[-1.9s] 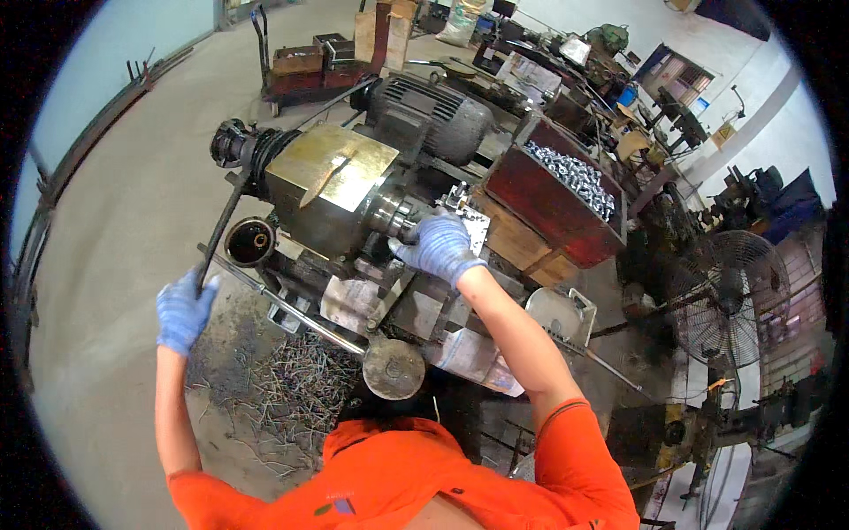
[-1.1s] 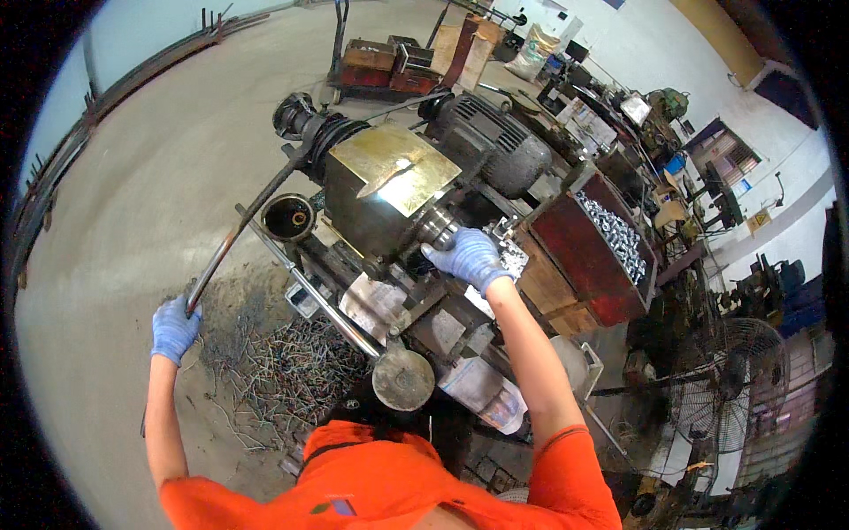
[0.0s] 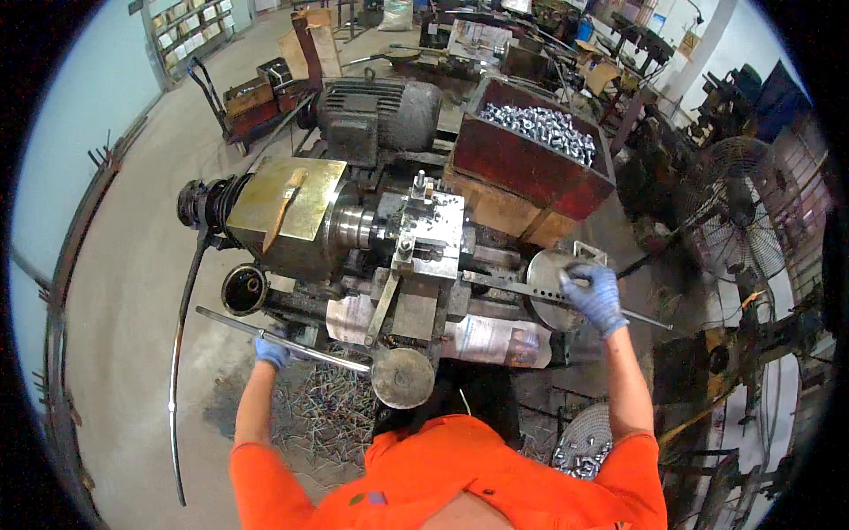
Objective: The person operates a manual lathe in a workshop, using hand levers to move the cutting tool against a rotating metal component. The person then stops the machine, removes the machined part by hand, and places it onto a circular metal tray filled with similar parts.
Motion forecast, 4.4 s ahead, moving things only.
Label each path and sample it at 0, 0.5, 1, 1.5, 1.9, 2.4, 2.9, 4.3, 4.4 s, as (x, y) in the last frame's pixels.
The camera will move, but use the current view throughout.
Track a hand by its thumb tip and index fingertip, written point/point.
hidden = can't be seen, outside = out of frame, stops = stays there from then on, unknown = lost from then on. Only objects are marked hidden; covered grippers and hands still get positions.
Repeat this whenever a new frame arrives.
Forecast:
straight steel feed lever on disc: (642, 318) (640, 320) (615, 366) (614, 381) (612, 382) (611, 384) (610, 385) (603, 393) (603, 393)
steel lathe tool carriage: (431, 232) (419, 234) (409, 231) (420, 228) (417, 228) (418, 227) (417, 228) (407, 230) (410, 230)
left hand: (292, 348)/(284, 342) (230, 338)/(226, 333) (271, 301)/(264, 302) stops
right hand: (561, 276)/(570, 274) (634, 332)/(649, 318) (630, 396)/(640, 400) (632, 436)/(637, 441) (631, 437)/(637, 442) (625, 438)/(638, 441) (625, 440)/(634, 444) (616, 450)/(625, 452) (615, 451)/(625, 453)

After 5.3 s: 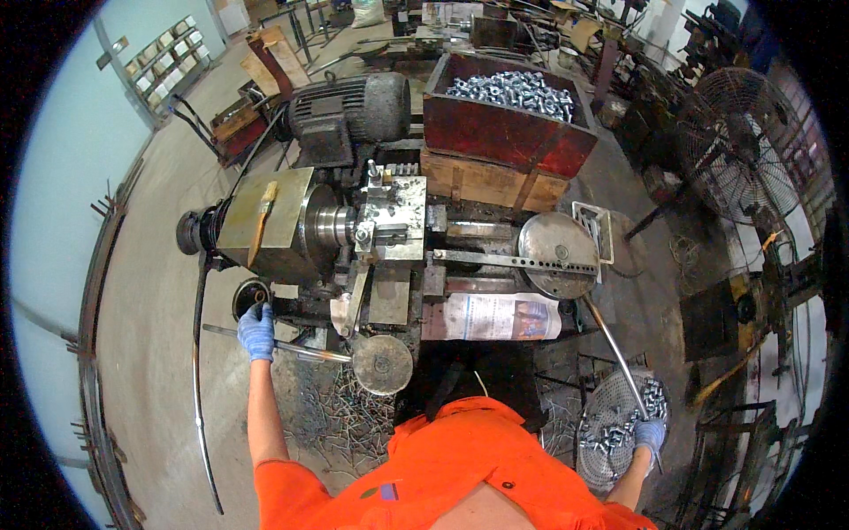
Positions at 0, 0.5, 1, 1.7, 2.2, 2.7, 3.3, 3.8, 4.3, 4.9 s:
long curved metal clamping lever: (195, 364) (195, 364) (195, 364) (195, 364) (195, 364) (195, 364) (209, 373) (216, 368) (208, 389) (208, 389)
straight steel feed lever on disc: (620, 360) (622, 363) (619, 350) (663, 287) stops
small shiny metal fitting: hidden hidden hidden (360, 229) (360, 229) (360, 229) hidden hidden (394, 305) (421, 321)
left hand: (266, 305)/(262, 307) (266, 306)/(263, 307) (266, 310)/(261, 312) (226, 339)/(233, 339) (311, 338)/(300, 343) (307, 358)/(300, 357) (224, 381)/(212, 388) (236, 380)/(219, 380) (378, 303)/(385, 310) (401, 324)/(424, 319)
right hand: (640, 423)/(650, 424) (639, 421)/(651, 423) (629, 364)/(641, 360) (620, 297)/(642, 284) (582, 354)/(595, 353) (569, 300)/(579, 297) (338, 251)/(357, 234) (334, 241)/(358, 225) (392, 349)/(388, 327) (426, 360)/(415, 339)

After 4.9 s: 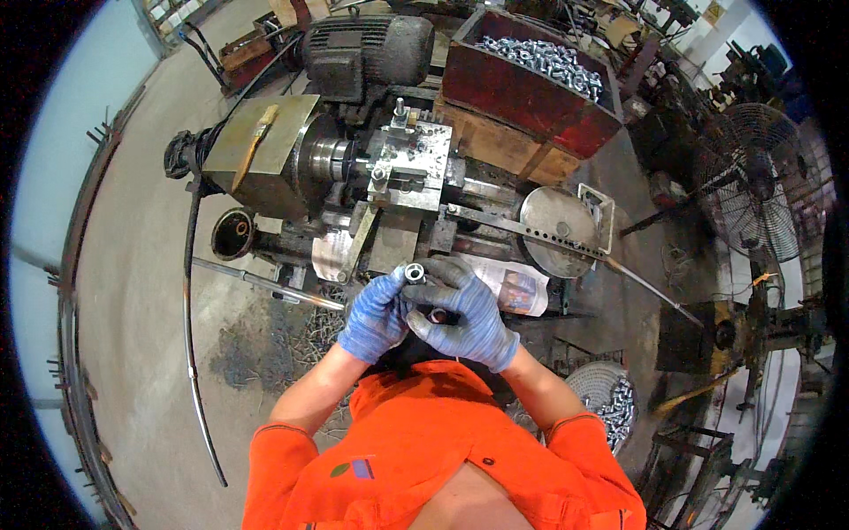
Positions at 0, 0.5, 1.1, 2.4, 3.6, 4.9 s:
long curved metal clamping lever: (188, 331) (188, 331) (188, 331) hidden hidden (191, 312)
short steel cross-slide lever on disc: (268, 284) (268, 284) (286, 287) hidden hidden (254, 283)
small shiny metal fitting: (414, 273) (466, 230) hidden hidden hidden hidden
small flat metal bar: (439, 315) (487, 267) (519, 234) hidden hidden hidden
left hand: (396, 273)/(421, 271) (348, 260)/(369, 271) (301, 244)/(300, 252) (301, 231)/(302, 227) (457, 283)/(459, 277) (208, 342)/(204, 346)
right hand: (418, 316)/(410, 291) (461, 265)/(460, 244) (502, 229)/(508, 211) (585, 370)/(579, 379) (448, 321)/(469, 315) (344, 187)/(362, 164)

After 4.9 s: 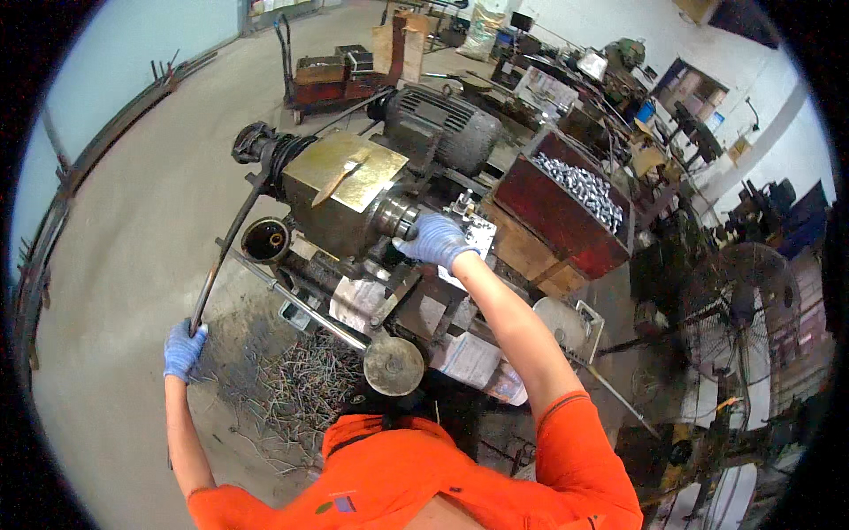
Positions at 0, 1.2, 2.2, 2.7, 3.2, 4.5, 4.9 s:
long curved metal clamping lever: (206, 291) (183, 278) stops
straight steel feed lever on disc: (621, 400) (621, 400) (611, 409) (612, 417) (587, 439) (568, 444) (565, 448)
steel lathe tool carriage: (471, 236) (471, 236) (456, 244) (455, 244) (452, 243) (433, 241) (432, 241)
wooden-handled brush: (340, 176) (340, 176) (388, 234) (395, 257) (353, 180) stops
left hand: (204, 327)/(197, 328) (282, 298)/(276, 297) (382, 242)/(380, 230) (388, 257)/(384, 249) (322, 198)/(316, 176) (267, 268)/(269, 291) (266, 269)/(270, 287)
right hand: (398, 245)/(416, 231) (577, 340)/(584, 339) (597, 398)/(609, 399) (594, 401)/(606, 403) (584, 458)/(594, 463) (572, 501)/(579, 506) (572, 502)/(577, 506)

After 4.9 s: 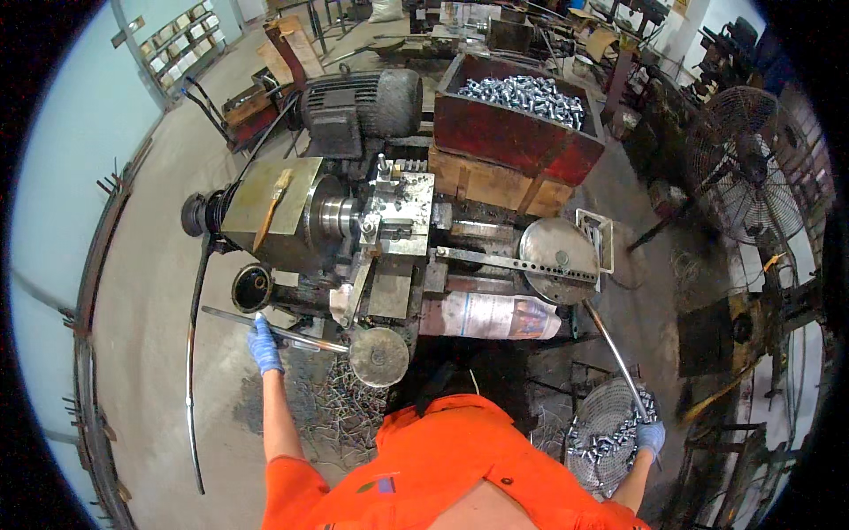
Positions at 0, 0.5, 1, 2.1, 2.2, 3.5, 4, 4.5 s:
straight steel feed lever on disc: (621, 366) (620, 367) (619, 369) (618, 371) (617, 373) (648, 327) (648, 273) (644, 287)
steel lathe tool carriage: (397, 215) (398, 213) (398, 212) (398, 214) (399, 213) (413, 212) (419, 213) (399, 217)
curly metal shaving: hidden hidden hidden (368, 285) (368, 285) (356, 266) (276, 318) hidden
left hand: (258, 313)/(269, 326) (258, 312)/(271, 322) (258, 313)/(269, 326) (257, 314)/(269, 322) (257, 313)/(270, 322) (375, 280)/(350, 281) (292, 334)/(281, 334) (294, 368)/(284, 370)
right hand: (644, 422)/(650, 424) (640, 427)/(650, 427) (640, 428)/(648, 428) (633, 431)/(642, 434) (634, 428)/(641, 434) (643, 324)/(651, 329) (650, 268)/(656, 273) (633, 289)/(656, 273)

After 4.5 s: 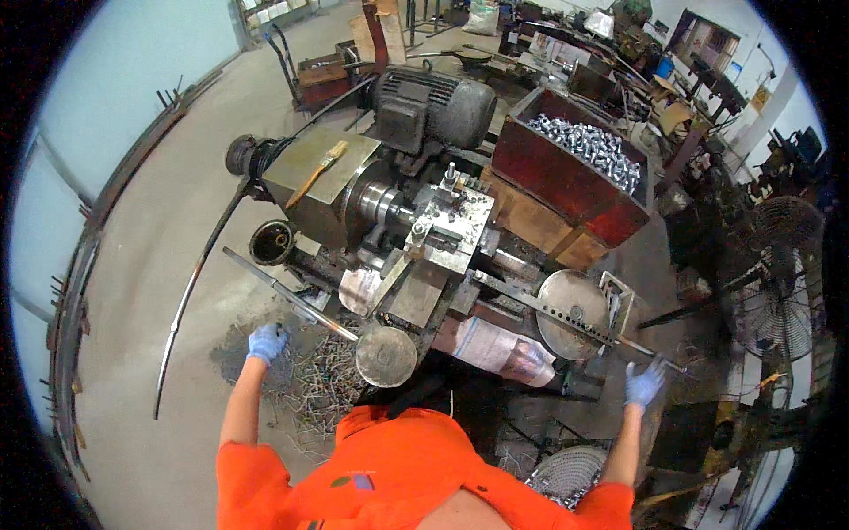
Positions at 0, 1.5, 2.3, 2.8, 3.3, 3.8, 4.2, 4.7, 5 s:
long curved metal clamping lever: (187, 291) (185, 287) (212, 295) (175, 321) (175, 321) (175, 321) (175, 321) hidden hidden
wooden-handled brush: (317, 172) (317, 172) (317, 172) (317, 172) (261, 182) (388, 222) (374, 235) (321, 165) (315, 164)
small shiny metal fitting: (405, 215) hidden (442, 175) hidden hidden hidden hidden hidden hidden
small flat metal bar: hidden hidden hidden hidden (552, 363) (537, 373) (543, 385) (560, 408) (602, 480)
left hand: (288, 333)/(277, 332) (177, 286)/(175, 292) (226, 317)/(212, 308) (307, 195)/(291, 170) (258, 196)/(254, 188) (380, 235)/(377, 223) (366, 246)/(365, 232) (297, 194)/(290, 175) (317, 262)/(310, 258)
right hand: (634, 365)/(660, 356) (375, 221)/(402, 218) (428, 184)/(462, 189) (518, 270)/(530, 255) (537, 354)/(544, 351) (523, 368)/(530, 361) (531, 379)/(537, 374) (551, 398)/(560, 400) (598, 471)/(597, 478)

